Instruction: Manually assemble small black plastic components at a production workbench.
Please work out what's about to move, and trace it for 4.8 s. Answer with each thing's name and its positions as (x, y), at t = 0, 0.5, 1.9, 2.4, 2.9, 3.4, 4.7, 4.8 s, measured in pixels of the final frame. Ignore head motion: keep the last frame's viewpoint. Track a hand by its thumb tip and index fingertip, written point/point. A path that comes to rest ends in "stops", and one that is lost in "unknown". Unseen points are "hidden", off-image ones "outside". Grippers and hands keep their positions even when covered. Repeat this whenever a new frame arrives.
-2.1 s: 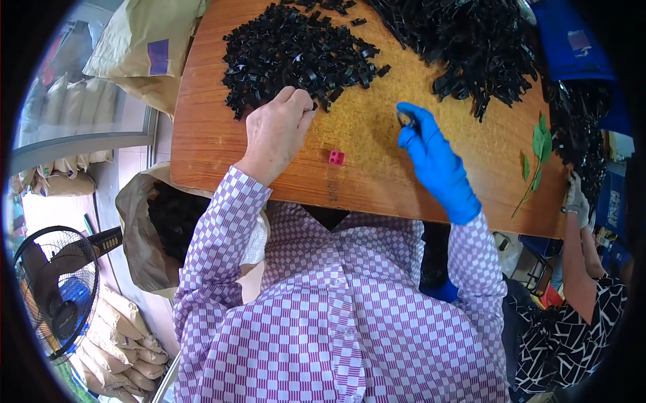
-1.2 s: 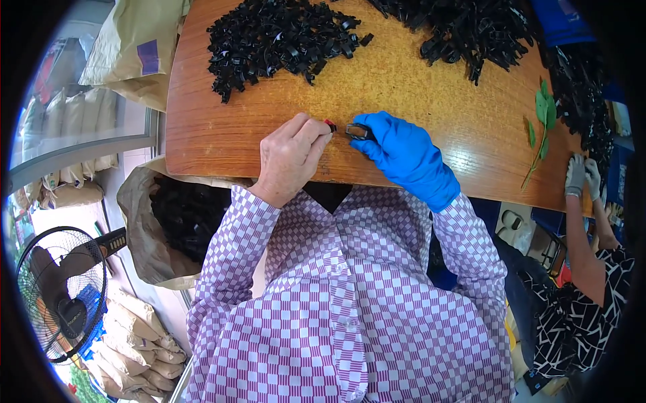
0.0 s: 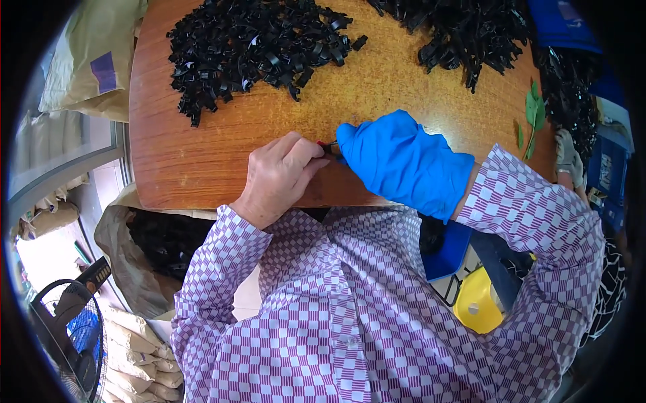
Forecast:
long black plastic clip: (336, 149) (338, 141) (435, 134) (441, 135) (446, 136) (345, 216) (338, 229) (336, 229)
small black plastic piece: (326, 148) (320, 141) (423, 122) (429, 123) (436, 122) (330, 211) hidden hidden
left hand: (321, 160)/(313, 154) (316, 154)/(310, 139) (244, 162)/(235, 150) (239, 148)/(235, 141) (247, 155)/(241, 145) (333, 226)/(334, 209) (326, 224)/(343, 218) (325, 223)/(342, 216)
right hand: (356, 152)/(360, 142) (349, 155)/(361, 140) (426, 144)/(442, 140) (431, 145)/(446, 141) (436, 145)/(447, 138) (343, 223)/(347, 208) (332, 225)/(340, 198) (331, 226)/(339, 198)

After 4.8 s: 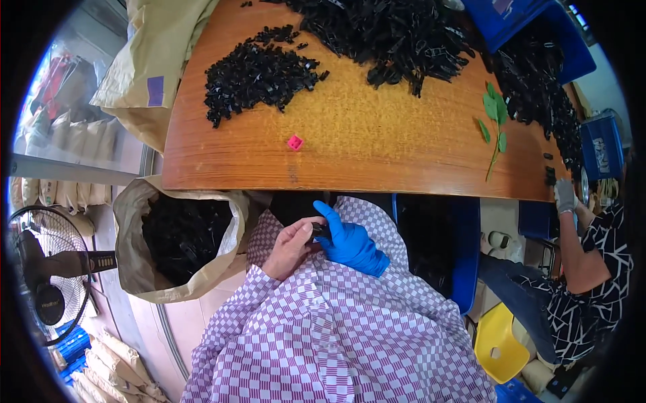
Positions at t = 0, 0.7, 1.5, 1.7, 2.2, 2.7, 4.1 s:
long black plastic clip: hidden (419, 87) (425, 105) (419, 103) (423, 96) (396, 145) (336, 158)
small black plastic piece: hidden hidden (276, 131) (269, 139) (289, 139) (298, 145) (320, 154)
left hand: (309, 221)/(326, 221) (277, 122)/(274, 123) (257, 133)/(265, 128) (256, 138)/(270, 132) (287, 144)/(287, 135) (295, 153)/(293, 137) (315, 161)/(310, 158)
right hand: (317, 234)/(321, 200) (431, 122)/(425, 99) (433, 107)/(424, 94) (440, 103)/(430, 87) (416, 108)/(408, 92) (401, 149)/(394, 134) (340, 167)/(341, 152)

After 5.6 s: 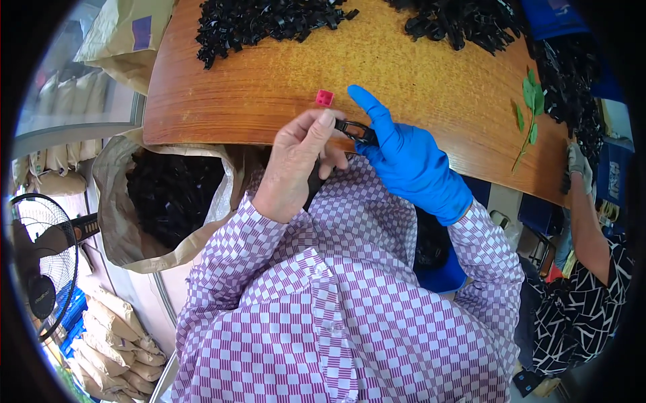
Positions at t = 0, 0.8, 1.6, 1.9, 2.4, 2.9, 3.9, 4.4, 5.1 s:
long black plastic clip: hidden hidden (428, 58) (397, 87) (399, 85) (395, 99) (369, 115) (353, 117) (355, 127)
small black plastic piece: hidden hidden (267, 58) (298, 93) (307, 95) (323, 98) (335, 113) (338, 115) (340, 122)
left hand: (328, 117)/(343, 118) (141, 172)/(142, 167) (270, 75)/(270, 70) (267, 105)/(271, 99) (295, 93)/(303, 83) (322, 106)/(318, 93) (330, 120)/(325, 117) (329, 122)/(325, 117) (332, 132)/(325, 129)
right hand: (364, 148)/(353, 94) (430, 49)/(435, 24) (428, 60)/(426, 26) (404, 94)/(394, 74) (412, 97)/(400, 79) (404, 102)/(398, 85) (365, 132)/(372, 116) (357, 130)/(362, 109) (380, 127)/(379, 119)

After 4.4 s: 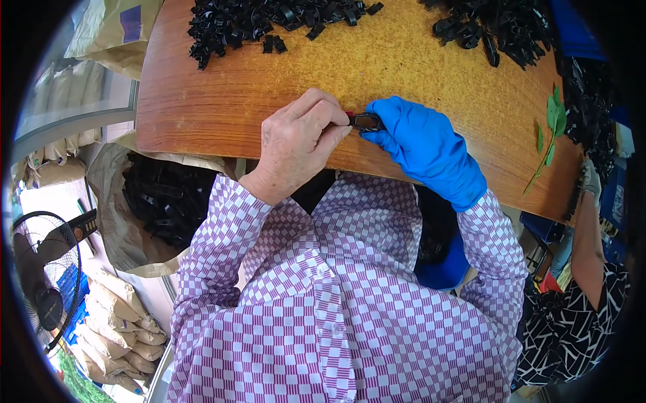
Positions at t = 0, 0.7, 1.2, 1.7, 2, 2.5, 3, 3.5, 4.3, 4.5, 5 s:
long black plastic clip: (368, 122) (370, 133) (371, 113) (381, 164) (379, 161) (344, 152) (302, 123) (267, 100) hidden hidden hidden
small black plastic piece: (352, 121) (354, 130) (344, 106) hidden hidden hidden hidden hidden hidden hidden hidden
long black plastic clip: (491, 52) (491, 52) (491, 52) (491, 52) (491, 52) (491, 52) (484, 59) (459, 79) (370, 118) (363, 116) (357, 118)
small black plastic piece: hidden hidden hidden hidden hidden hidden (267, 45) (296, 80) (337, 112) (341, 113) (343, 116)
left hand: (342, 127)/(338, 122) (344, 139)/(338, 137) (318, 124)/(318, 114) (361, 152)/(374, 147) (368, 149)/(380, 146) (318, 102)/(334, 123) (270, 50)/(255, 46) (296, 90)/(286, 76) (331, 117)/(327, 112) (332, 117)/(327, 114) (332, 122)/(327, 119)
right hand: (372, 136)/(378, 114) (397, 137)/(397, 128) (377, 138)/(389, 121) (387, 172)/(385, 129) (388, 174)/(386, 121) (405, 156)/(407, 92) (495, 79)/(488, 54) (458, 88)/(458, 68) (368, 132)/(368, 103) (363, 132)/(362, 102) (377, 131)/(383, 118)

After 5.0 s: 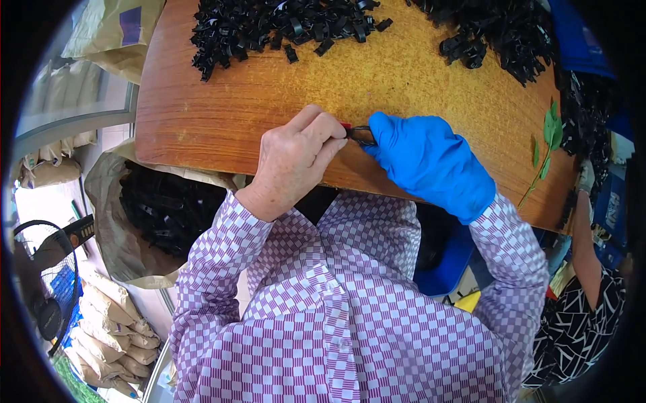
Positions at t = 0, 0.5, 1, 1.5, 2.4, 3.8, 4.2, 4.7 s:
long black plastic clip: hidden hidden (317, 168) (367, 219) hidden hidden hidden hidden
long black plastic clip: (363, 135) (366, 139) (375, 164) (400, 182) hidden hidden hidden hidden
small black plastic piece: (349, 133) (356, 137) (354, 148) hidden hidden hidden hidden hidden
long black plastic clip: hidden hidden hidden hidden hidden (384, 121) (366, 123) (362, 126)
small black plastic piece: hidden hidden hidden hidden (288, 53) (338, 119) (345, 122) (347, 123)
left hand: (338, 138)/(333, 136) (349, 142)/(338, 141) (348, 155)/(353, 142) (387, 168)/(402, 176) (276, 56)/(271, 80) (336, 127)/(331, 120) stops
right hand: (381, 147)/(388, 135) (392, 151)/(397, 140) (381, 179)/(379, 122) (398, 192)/(403, 143) (473, 92)/(476, 60) (384, 137)/(385, 111) (370, 138)/(372, 112) (374, 141)/(376, 118)

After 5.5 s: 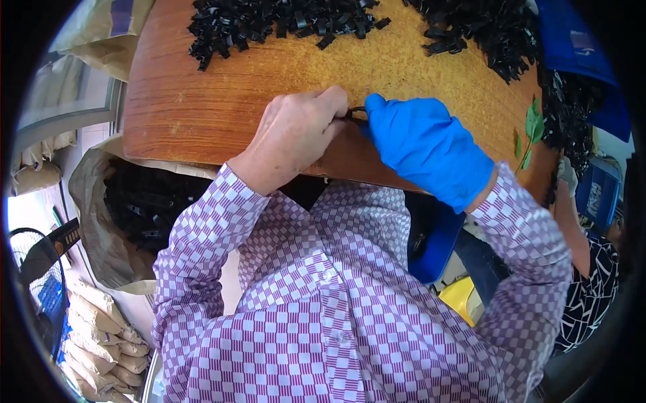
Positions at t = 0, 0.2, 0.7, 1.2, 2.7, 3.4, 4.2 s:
long black plastic clip: (358, 115) (367, 111) (376, 154) (350, 164) hidden hidden hidden
small black plastic piece: (342, 107) (341, 106) (354, 143) hidden hidden hidden hidden
long black plastic clip: hidden hidden hidden hidden (436, 80) (384, 113) (364, 121)
small black plastic piece: hidden hidden hidden hidden (323, 52) (344, 115) (352, 120)
left hand: (341, 121)/(334, 111) (316, 124)/(315, 113) (351, 145)/(356, 132) (337, 156)/(350, 151) (320, 63)/(313, 50) (343, 122)/(337, 115) (341, 126)/(336, 124)
right hand: (381, 128)/(386, 116) (375, 135)/(379, 116) (379, 165)/(381, 110) (351, 179)/(346, 128) (429, 93)/(418, 74) (379, 126)/(383, 106) (381, 131)/(383, 116)

